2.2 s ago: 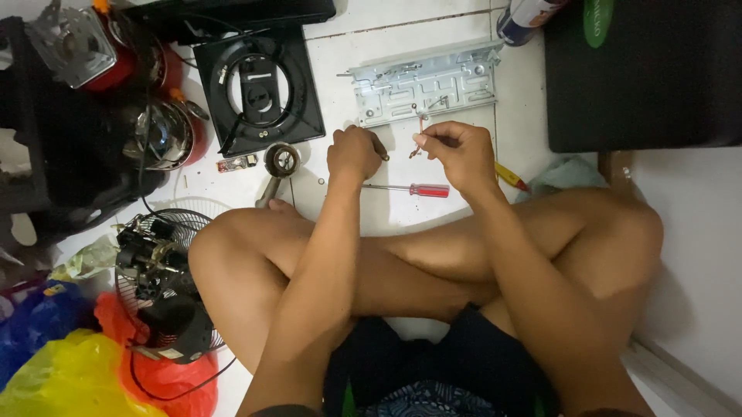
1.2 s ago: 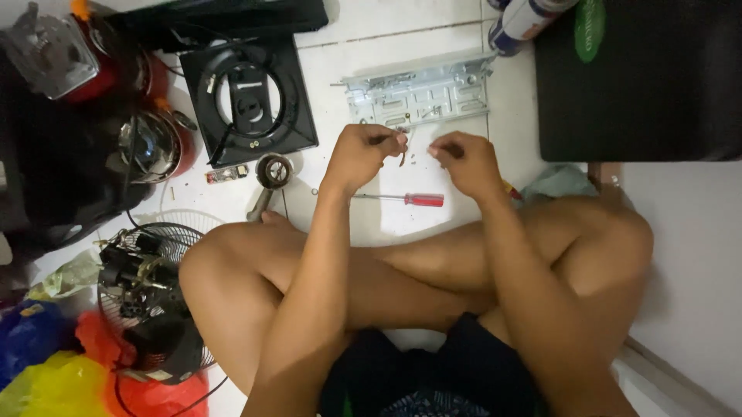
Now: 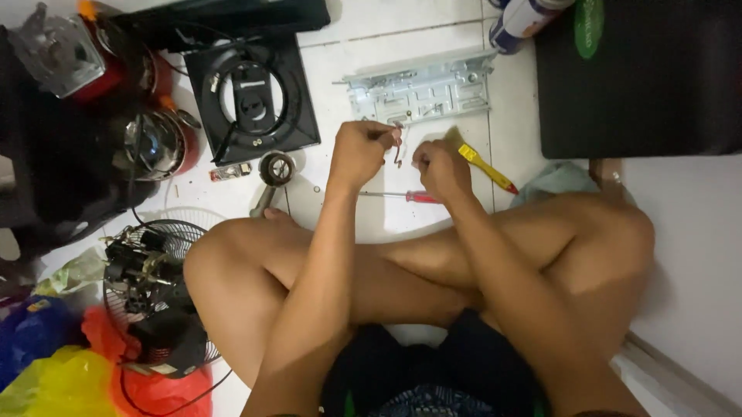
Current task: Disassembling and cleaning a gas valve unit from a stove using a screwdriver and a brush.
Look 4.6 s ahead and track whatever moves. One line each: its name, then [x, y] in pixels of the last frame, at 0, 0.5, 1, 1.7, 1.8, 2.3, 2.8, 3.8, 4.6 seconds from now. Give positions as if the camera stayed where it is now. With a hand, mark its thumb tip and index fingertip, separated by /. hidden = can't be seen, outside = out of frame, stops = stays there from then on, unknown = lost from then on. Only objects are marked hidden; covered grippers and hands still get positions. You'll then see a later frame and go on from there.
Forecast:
thin bent copper gas tube: [399, 144] [398, 142] [402, 140] [405, 135] [406, 134] [420, 138] [422, 144] [410, 148] [421, 147]
left hand: [392, 135]/[394, 133] [392, 134]/[391, 130] [401, 131]/[402, 127] [402, 134]/[403, 130] [403, 137]/[405, 132] [418, 139]/[417, 132] [416, 142]/[419, 135] [407, 145]/[410, 139] [414, 151]/[417, 141]
right hand: [419, 166]/[416, 164] [426, 169]/[422, 161] [421, 168]/[417, 166] [422, 155]/[422, 153] [436, 137]/[432, 141] [430, 135]/[427, 138] [427, 131]/[428, 130] [419, 164]/[418, 158] [432, 128]/[432, 131]

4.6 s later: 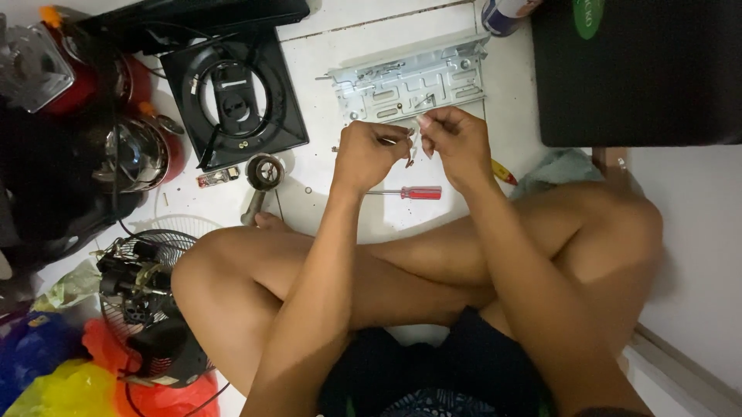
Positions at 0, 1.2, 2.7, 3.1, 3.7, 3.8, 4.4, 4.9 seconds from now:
thin bent copper gas tube: [412, 141] [405, 141] [381, 126] [382, 126] [382, 125] [383, 126] [385, 131] [400, 132]
left hand: [404, 146]/[406, 135] [403, 142]/[399, 135] [372, 122]/[371, 116] [375, 122]/[374, 116] [375, 122]/[374, 116] [376, 121]/[374, 116] [384, 130]/[378, 122] [398, 136]/[395, 133]
right hand: [422, 120]/[423, 123] [417, 137]/[418, 130] [373, 181]/[368, 182] [371, 183]/[368, 185] [376, 182]/[372, 180] [373, 181]/[372, 182] [400, 168]/[396, 171] [418, 132]/[416, 134]

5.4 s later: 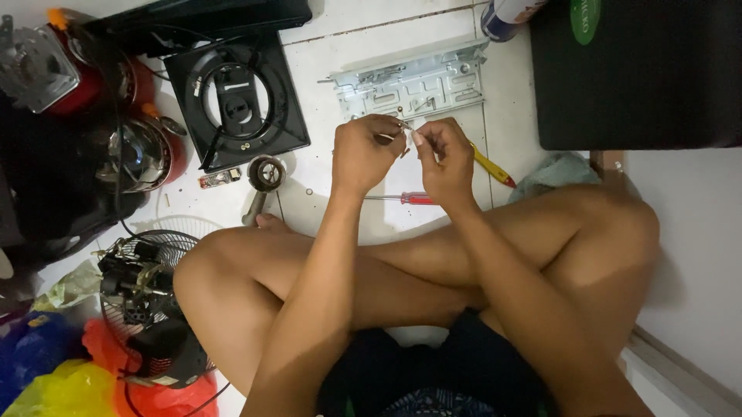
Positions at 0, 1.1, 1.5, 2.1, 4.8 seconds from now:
thin bent copper gas tube: [405, 133] [404, 134] [406, 133] [375, 134] [336, 133]
left hand: [401, 136]/[398, 133] [401, 139]/[400, 135] [403, 138]/[400, 134] [370, 127]/[365, 123] [354, 138]/[352, 135]
right hand: [421, 134]/[418, 138] [420, 132]/[417, 134] [419, 129]/[419, 126] [438, 116]/[431, 119] unknown

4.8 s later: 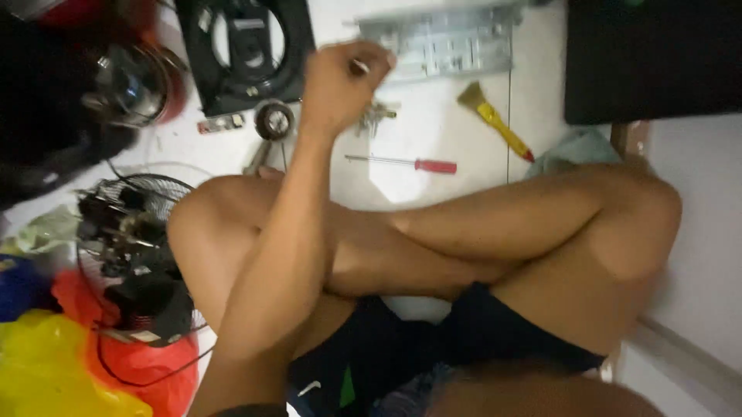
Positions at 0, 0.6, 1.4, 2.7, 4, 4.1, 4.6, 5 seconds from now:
thin bent copper gas tube: [365, 67] [352, 56] stops
red-handled screwdriver: [412, 163] [409, 167] [509, 99] [462, 92] [468, 137] [465, 138] [455, 131] [463, 127]
metal gas valve unit with brass stem: [372, 115] [370, 121] [400, 52] [405, 91] [399, 105] [393, 104] [400, 103] [410, 123]
left hand: [387, 70]/[383, 69] [382, 107]/[351, 99] [377, 28]/[409, 20] [413, 81]/[417, 67] [395, 71]/[416, 74] [392, 70]/[416, 75] [397, 64]/[417, 79] [416, 132]/[422, 108]

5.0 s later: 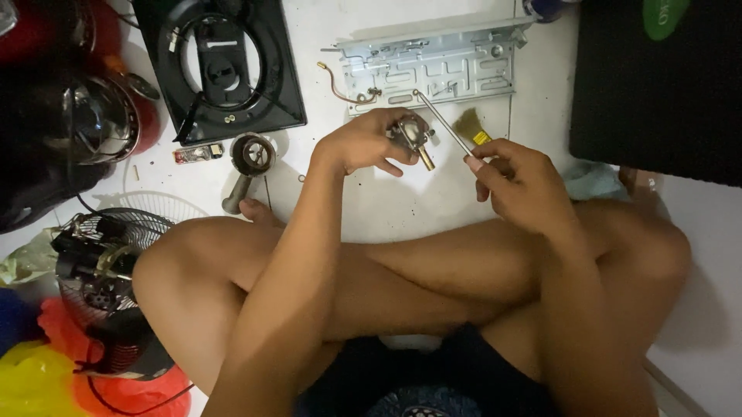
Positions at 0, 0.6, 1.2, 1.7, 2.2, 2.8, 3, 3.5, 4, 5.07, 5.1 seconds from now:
red-handled screwdriver: [468, 152] [466, 165] [441, 161] [439, 173] [438, 177] [438, 173] [439, 172] [444, 178] [442, 181] [468, 168] [470, 167]
metal gas valve unit with brass stem: [409, 133] [406, 113] [396, 100] [395, 100] [398, 94] [401, 85] [401, 84] [401, 82] [405, 82] [416, 85] [418, 84]
left hand: [413, 160]/[422, 125] [398, 98]/[421, 88] [383, 86]/[402, 84] [380, 60]/[406, 78] [378, 50]/[408, 71] [376, 49]/[408, 62] [377, 49]/[409, 61] [389, 55]/[409, 66] [391, 56]/[409, 66] [406, 77]/[425, 73] [404, 79]/[426, 71]
right hand: [477, 164]/[471, 162] [468, 178]/[464, 170] [446, 174]/[433, 172] [448, 187]/[433, 182] [447, 189]/[430, 184] [448, 186]/[429, 182] [449, 185]/[430, 180] [457, 181]/[437, 204] [448, 181]/[425, 192] [467, 182]/[469, 171] [470, 179]/[472, 168]

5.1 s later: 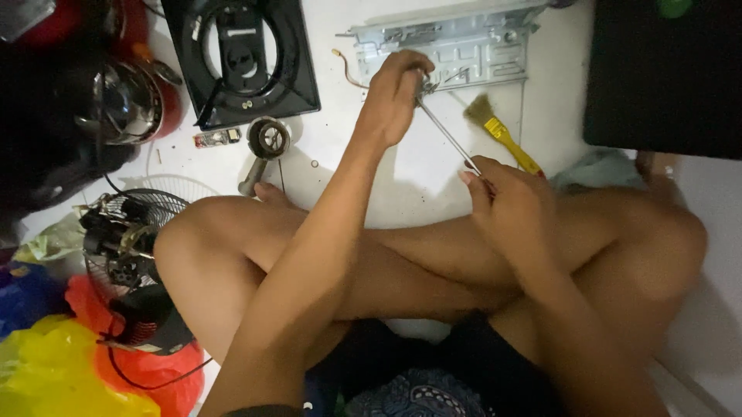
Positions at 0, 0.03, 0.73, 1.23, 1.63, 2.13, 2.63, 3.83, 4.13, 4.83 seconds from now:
red-handled screwdriver: [471, 163] [473, 163] [487, 166] [483, 154] [474, 159] [476, 158] [476, 165] [471, 157] [469, 158] [465, 161]
metal gas valve unit with brass stem: [422, 85] [423, 84] [397, 92] [407, 74] [405, 71] [408, 80] [404, 80] [404, 86] stops
left hand: [412, 76]/[431, 73] [411, 79]/[432, 71] [404, 114]/[411, 67] [412, 100]/[421, 50] [417, 93]/[423, 44] [409, 104]/[423, 50] [410, 106]/[419, 56] [403, 106]/[413, 69] stops
right hand: [470, 177]/[473, 166] [473, 174]/[475, 164] [502, 173]/[493, 189] [484, 165]/[492, 171] [485, 166]/[483, 186] [493, 162]/[490, 173] [494, 164]/[484, 197] [472, 173]/[490, 169] [482, 163]/[479, 178] [464, 178]/[483, 170]

